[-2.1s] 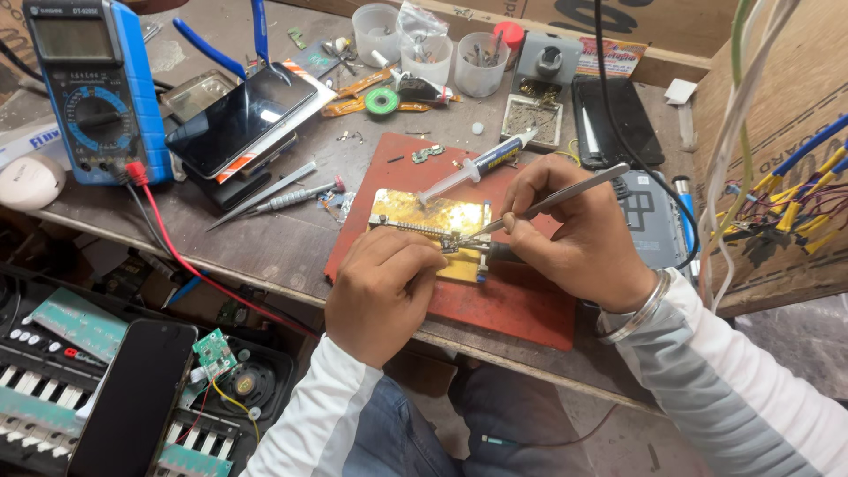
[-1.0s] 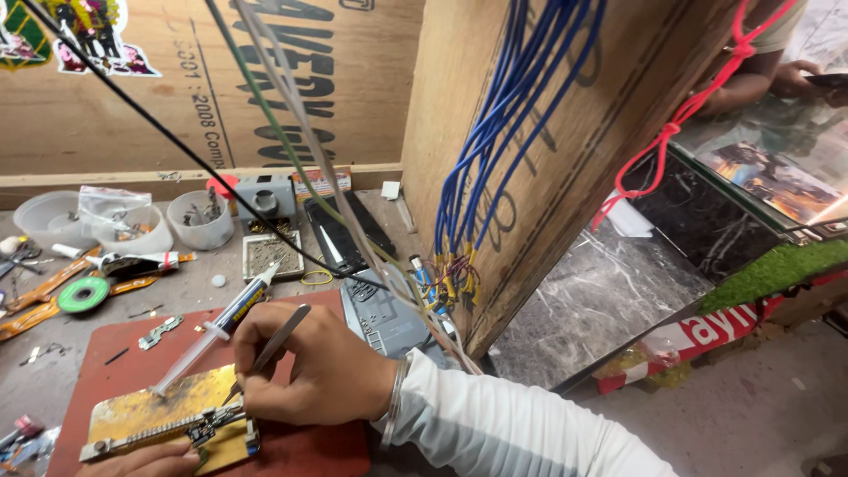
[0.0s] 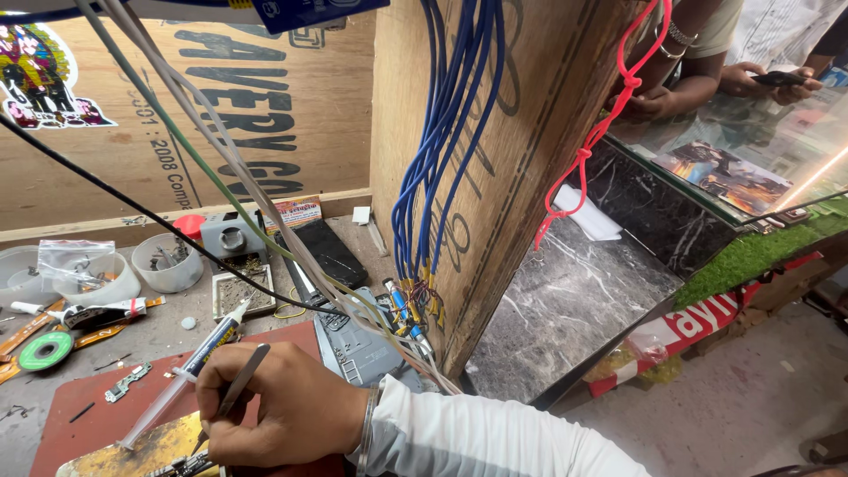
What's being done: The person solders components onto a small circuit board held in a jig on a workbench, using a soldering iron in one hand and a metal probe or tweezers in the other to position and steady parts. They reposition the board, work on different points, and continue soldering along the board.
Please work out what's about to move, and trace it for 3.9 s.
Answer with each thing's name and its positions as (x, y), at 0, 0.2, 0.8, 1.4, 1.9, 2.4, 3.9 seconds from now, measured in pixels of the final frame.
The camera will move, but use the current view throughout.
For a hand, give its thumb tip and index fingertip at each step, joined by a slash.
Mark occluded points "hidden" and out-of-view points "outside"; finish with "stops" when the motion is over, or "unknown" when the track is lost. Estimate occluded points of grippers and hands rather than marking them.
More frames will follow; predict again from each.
metal tweezers: (231, 397) (232, 395) (253, 369) (252, 374) (254, 374) (257, 371) (264, 361)
small circuit board: (188, 466) (189, 467) (169, 470) (169, 470) (171, 472) (171, 471) (165, 476)
left hand: outside/(189, 470) (188, 469)/(189, 462) outside outside outside outside outside
right hand: (211, 439)/(224, 418) (214, 435)/(224, 415) (225, 409)/(226, 392) (228, 407)/(231, 392) (234, 411)/(232, 396) (236, 408)/(237, 393) (235, 397)/(239, 381)

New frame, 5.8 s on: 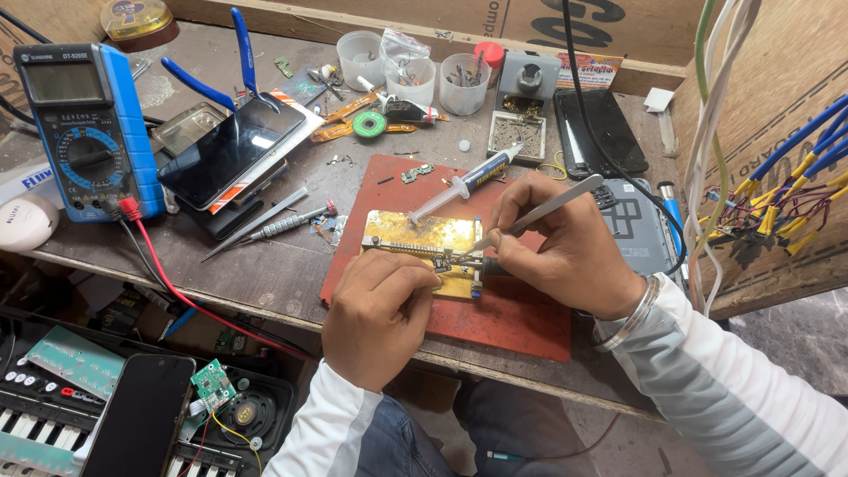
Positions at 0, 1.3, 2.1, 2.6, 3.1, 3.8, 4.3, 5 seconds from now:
metal tweezers: (530, 217) (530, 216) (531, 215) (537, 213) (550, 205) (554, 199) stops
small circuit board: hidden (441, 263) (443, 262) (443, 262) (440, 268) (441, 279) (437, 289) (443, 313)
right hand: (496, 239)/(504, 227) (499, 239)/(507, 228) (500, 239)/(507, 226) (501, 234)/(512, 222) (511, 223)/(525, 212) (514, 216)/(528, 205) stops

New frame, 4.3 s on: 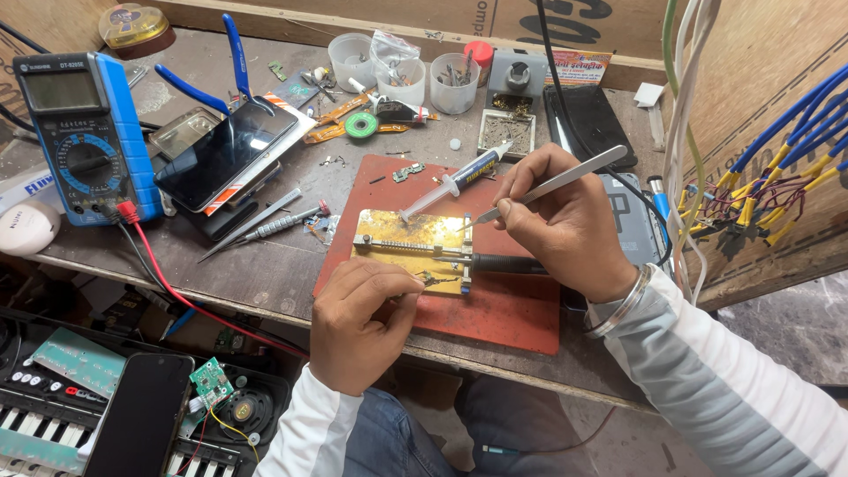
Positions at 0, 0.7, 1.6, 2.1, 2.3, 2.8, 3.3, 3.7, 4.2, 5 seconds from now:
metal tweezers: (543, 188) (543, 190) (540, 194) (538, 197) (523, 209) (522, 200) (518, 201) (517, 203) (518, 202) (523, 196)
small circuit board: (428, 280) (434, 303) stops
left hand: (411, 291)/(413, 285) (419, 303)/(415, 301) (417, 303)/(418, 305) stops

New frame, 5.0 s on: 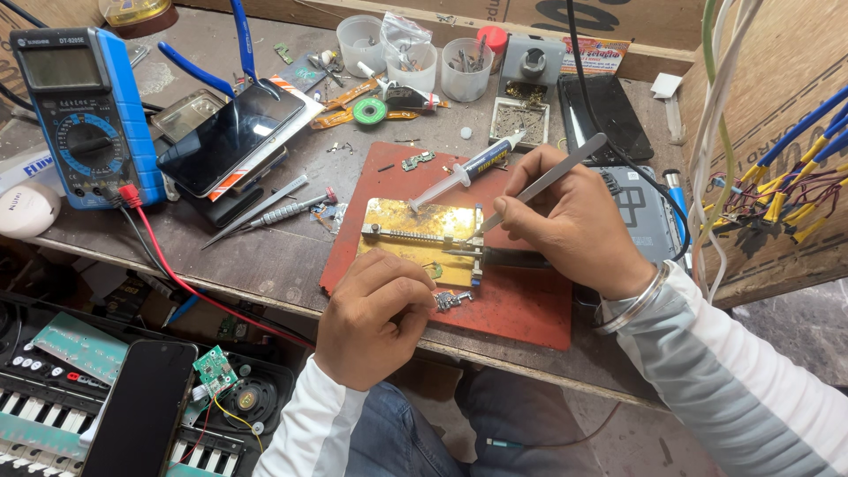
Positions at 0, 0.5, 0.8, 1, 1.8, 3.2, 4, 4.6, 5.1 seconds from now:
metal tweezers: (537, 187) (541, 188) (537, 210) (535, 218) (531, 230) (539, 242) (544, 251) (605, 190) (590, 210)
tiny metal connector: (469, 241) (467, 252) (475, 281) (474, 291) (486, 300) (483, 300) (489, 308) stops
left hand: (426, 298)/(424, 300) (435, 301)/(429, 296) (446, 305)/(431, 294) (446, 306)/(431, 298) (443, 304)/(428, 304) (444, 307)/(432, 305) stops
right hand: (498, 206)/(513, 199) (504, 207)/(519, 196) (501, 240)/(514, 223) (503, 251)/(515, 233) (513, 264)/(509, 247) (532, 273)/(515, 261) (538, 284)/(522, 273) (573, 220)/(549, 212) (581, 233)/(548, 233)

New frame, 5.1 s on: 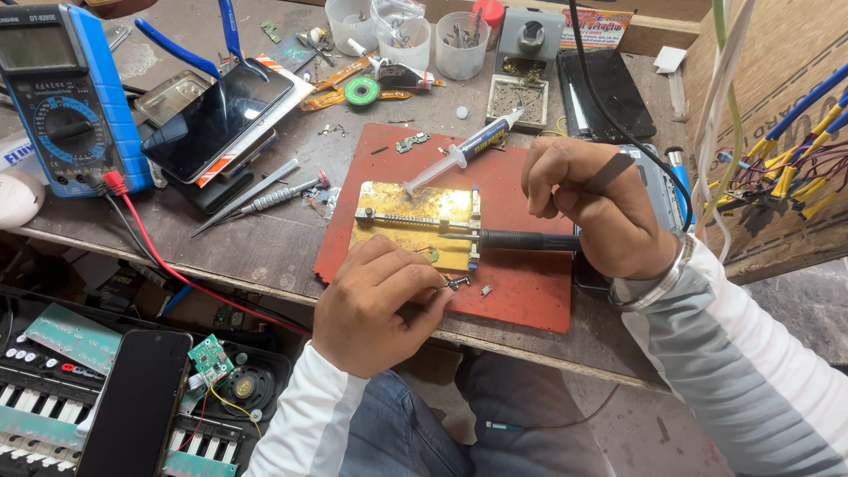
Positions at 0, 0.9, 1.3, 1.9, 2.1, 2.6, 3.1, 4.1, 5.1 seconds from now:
small circuit board: (449, 282) (448, 281) (448, 280) (447, 284) (445, 288) (411, 267) (400, 247) (442, 247) (448, 249)
left hand: (443, 292)/(435, 280) (445, 293)/(432, 287) (441, 293)/(430, 287) (440, 299)/(432, 286) (445, 304)/(432, 286) (424, 280)/(397, 252) (407, 254)/(347, 208) (458, 258)/(413, 246) (462, 259)/(414, 253)
right hand: (581, 211)/(547, 211) (562, 193)/(543, 211) (563, 193)/(542, 210) stops

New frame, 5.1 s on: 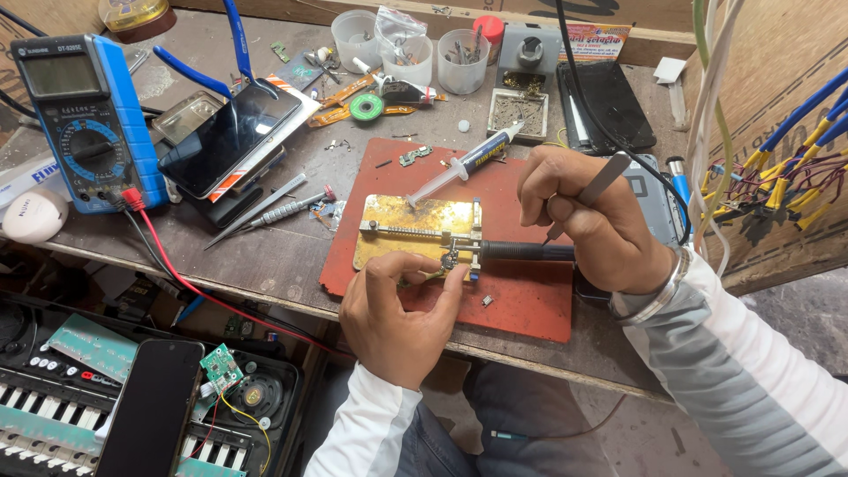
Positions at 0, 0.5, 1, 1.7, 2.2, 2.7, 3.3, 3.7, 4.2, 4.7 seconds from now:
metal tweezers: (586, 197) (582, 199) (594, 189) (537, 193) (529, 195) stops
right hand: (561, 212)/(536, 219) (558, 210)/(533, 220) (571, 193)/(539, 213) (499, 206)/(509, 194) (491, 212)/(499, 200) stops

